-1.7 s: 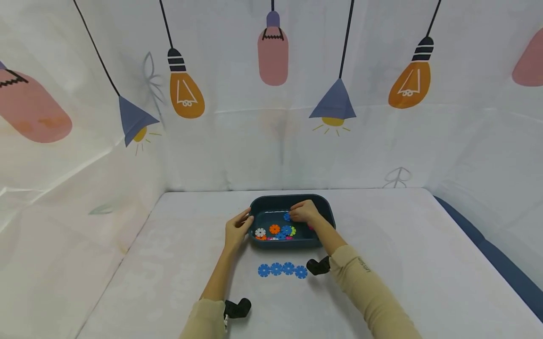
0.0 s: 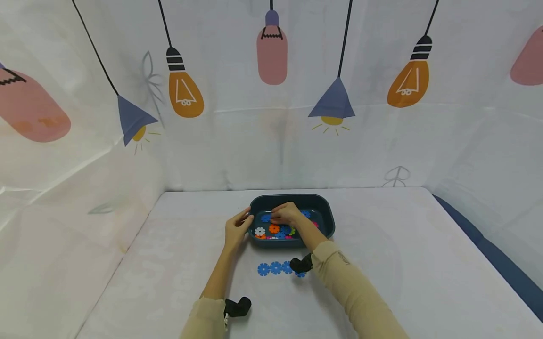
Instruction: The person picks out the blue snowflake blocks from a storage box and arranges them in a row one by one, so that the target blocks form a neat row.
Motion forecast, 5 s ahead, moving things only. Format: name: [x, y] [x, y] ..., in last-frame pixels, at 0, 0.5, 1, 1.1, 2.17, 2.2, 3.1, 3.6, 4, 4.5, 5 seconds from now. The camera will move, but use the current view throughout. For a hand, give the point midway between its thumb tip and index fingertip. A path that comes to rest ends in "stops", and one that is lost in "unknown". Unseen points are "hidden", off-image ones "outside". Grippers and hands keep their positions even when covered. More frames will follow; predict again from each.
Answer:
blue snowflake block: [266, 218] [262, 217] [257, 216] [259, 214] [307, 223] [308, 225] [317, 259] [317, 267] stops
right hand: [271, 216] [256, 218] [259, 215] [262, 214] [314, 224] [315, 225] [325, 261] [323, 267] [320, 268] stops

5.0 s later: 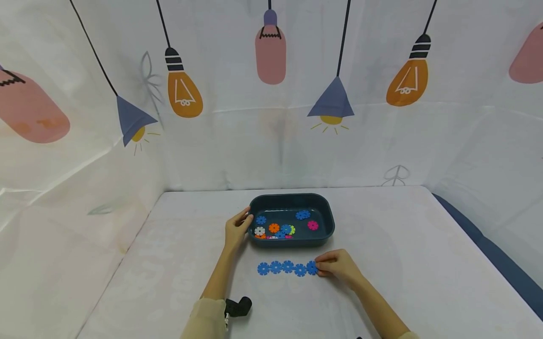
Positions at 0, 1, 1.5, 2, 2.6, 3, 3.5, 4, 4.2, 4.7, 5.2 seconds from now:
blue snowflake block: [260, 220] [260, 220] [260, 220] [260, 220] [257, 217] [263, 213] [271, 208] [300, 212] [313, 220] [338, 242] [338, 261]
right hand: [317, 267] [315, 240] [290, 215] [270, 216] [257, 218] [255, 217] [274, 209] [304, 211] [319, 218] [344, 241] [346, 261]

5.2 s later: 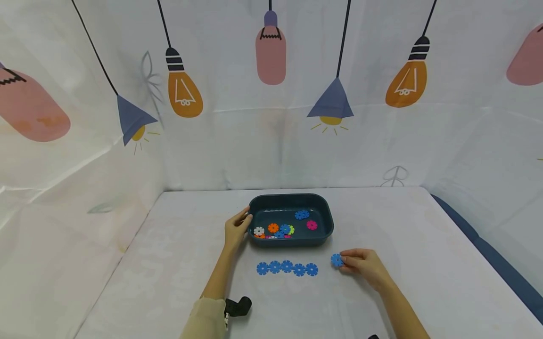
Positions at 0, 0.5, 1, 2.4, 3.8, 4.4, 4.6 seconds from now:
blue snowflake block: [337, 261] [333, 266] [329, 267] [325, 268] stops
right hand: [345, 260] [340, 265] [336, 265] [332, 266] [297, 221] [301, 211] [305, 211]

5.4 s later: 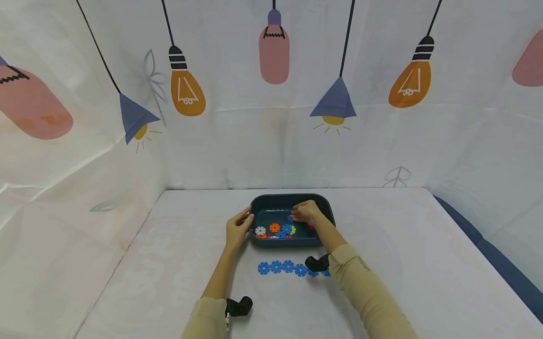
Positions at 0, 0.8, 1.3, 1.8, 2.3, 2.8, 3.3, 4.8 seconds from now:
blue snowflake block: [291, 218] [286, 217] [266, 216] [263, 214] [259, 211] [276, 207] [304, 217] [340, 264]
right hand: [293, 212] [294, 213] [272, 213] [255, 213] [261, 211] [279, 207] [309, 216] [348, 264]

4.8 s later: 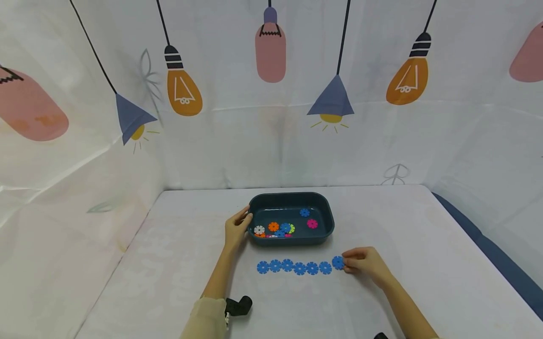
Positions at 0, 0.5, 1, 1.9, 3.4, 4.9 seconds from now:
blue snowflake block: [305, 212] [305, 212] [305, 212] [305, 212] [279, 213] [253, 213]
right hand: [346, 262] [346, 267] [343, 267] [314, 213] [286, 211] [255, 213]

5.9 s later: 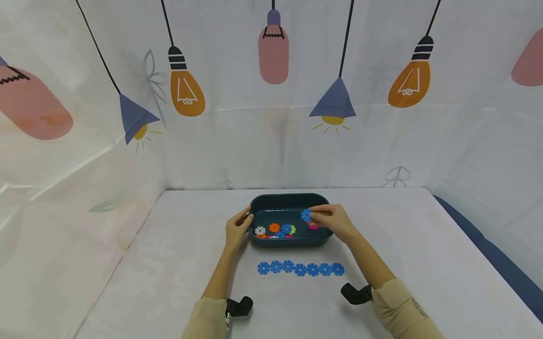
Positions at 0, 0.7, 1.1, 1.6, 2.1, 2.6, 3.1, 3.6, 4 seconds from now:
blue snowflake block: [307, 216] [354, 241] [359, 252] [354, 264] [352, 266] [351, 268] [350, 269] [350, 269] hidden
right hand: [312, 214] [362, 241] [366, 254] [362, 265] [360, 268] [359, 270] [358, 264] [316, 222] [278, 225]

